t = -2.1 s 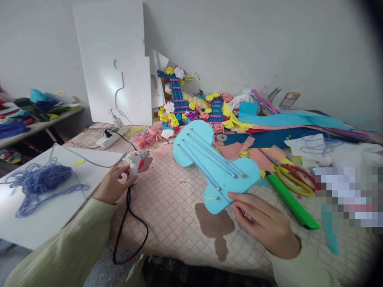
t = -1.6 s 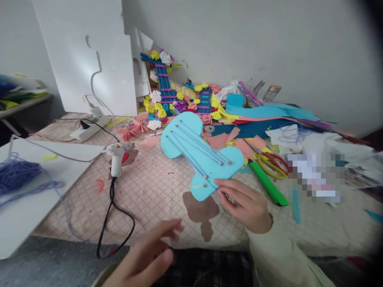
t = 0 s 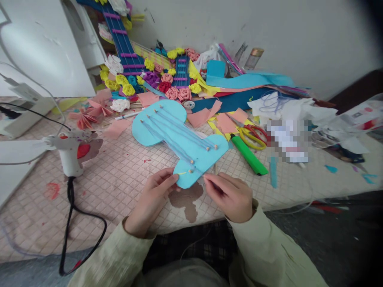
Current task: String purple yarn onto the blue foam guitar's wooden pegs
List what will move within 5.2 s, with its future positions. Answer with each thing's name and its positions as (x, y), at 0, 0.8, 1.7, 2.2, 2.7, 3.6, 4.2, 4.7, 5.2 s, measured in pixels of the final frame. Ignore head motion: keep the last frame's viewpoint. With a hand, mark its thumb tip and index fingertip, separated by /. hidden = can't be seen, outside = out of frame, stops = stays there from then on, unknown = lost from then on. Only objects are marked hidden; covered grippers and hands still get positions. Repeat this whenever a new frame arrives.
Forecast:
blue foam guitar: (177, 140) (177, 140) (169, 144) (176, 143) (176, 142) (174, 145) (169, 142) stops
tiny yellow scrap: (182, 172) (182, 172) (188, 177) hidden hidden hidden hidden hidden hidden
left hand: (179, 177)/(180, 174) (179, 177)/(180, 174) (185, 183)/(184, 178) (182, 182)/(186, 177) (154, 195)/(155, 196) (181, 193)/(189, 188) (177, 194)/(186, 193) (180, 196)/(189, 188) (181, 196)/(191, 187)
right hand: (208, 179)/(205, 179) (202, 186)/(199, 186) (193, 186)/(189, 186) (192, 187)/(189, 190) (193, 188)/(188, 190) (193, 191)/(188, 189) (186, 176)/(189, 180) (185, 167)/(185, 168) (183, 162)/(185, 164)

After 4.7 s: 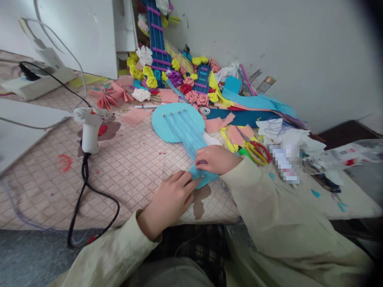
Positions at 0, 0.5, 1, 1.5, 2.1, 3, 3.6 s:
blue foam guitar: (189, 140) (190, 140) (190, 140) (190, 140) (193, 141) (197, 142) (199, 143)
left hand: (192, 192)/(201, 186) (192, 192)/(202, 185) (192, 192)/(201, 185) (192, 190)/(203, 179) (192, 190)/(202, 178) (190, 184)/(204, 177) (195, 182)/(199, 180)
right hand: (198, 166)/(197, 168) (197, 162)/(198, 163) (199, 160)/(200, 161) (207, 159)/(208, 163) (216, 171)/(218, 177) (208, 189)/(207, 189) (200, 193)/(195, 193)

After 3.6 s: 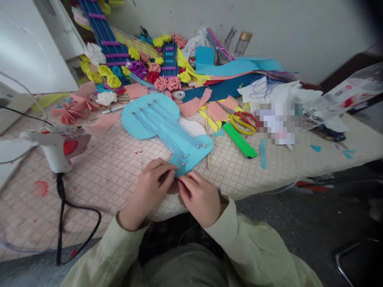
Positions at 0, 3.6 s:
yellow and red scissors: (242, 121) (248, 176)
left hand: (174, 173)/(179, 170) (176, 177)/(177, 179)
right hand: (180, 182)/(178, 183) (235, 184)/(241, 189)

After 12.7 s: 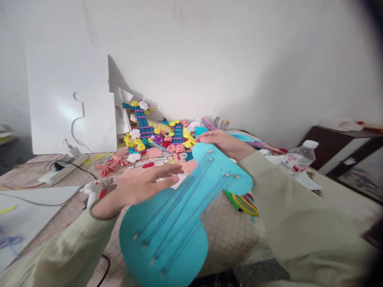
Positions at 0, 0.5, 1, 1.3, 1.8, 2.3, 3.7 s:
blue foam guitar: (184, 203) (175, 205) (176, 200) (178, 202) (179, 198) (179, 197) (175, 204)
thin wooden stick: (204, 205) (204, 205) (204, 205) (204, 205) (204, 205) (204, 205) (203, 195)
left hand: (175, 179)/(178, 166) (173, 171)/(174, 172) (167, 178)/(166, 180) (167, 181)/(168, 182) (165, 190)/(167, 185) (162, 196)/(165, 187) (163, 179)/(165, 179)
right hand: (200, 142)/(197, 142) (200, 139)/(193, 145) (193, 162)/(194, 154) (195, 164)/(192, 157) (199, 164)/(194, 161) (200, 165)/(196, 162) (203, 187)/(206, 192)

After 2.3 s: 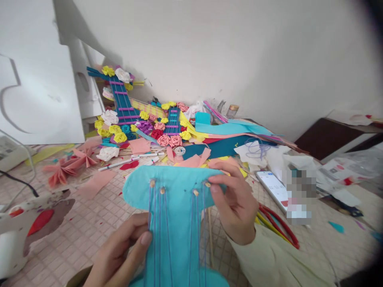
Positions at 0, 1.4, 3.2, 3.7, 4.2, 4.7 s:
blue foam guitar: (175, 239) (167, 242) hidden (161, 260) stops
thin wooden stick: (211, 238) (209, 215) (205, 170) (180, 203) (192, 213) (202, 215)
yellow paper strip: (208, 179) (208, 179) (201, 157) (168, 191) (174, 202) (181, 211)
left hand: (143, 239)/(149, 220) (147, 205)/(151, 198) unknown
right hand: (216, 186)/(210, 182) (210, 203)/(214, 212) (209, 171)/(207, 181) (189, 202)/(189, 212) (185, 216)/(199, 220) (186, 221)/(192, 221)

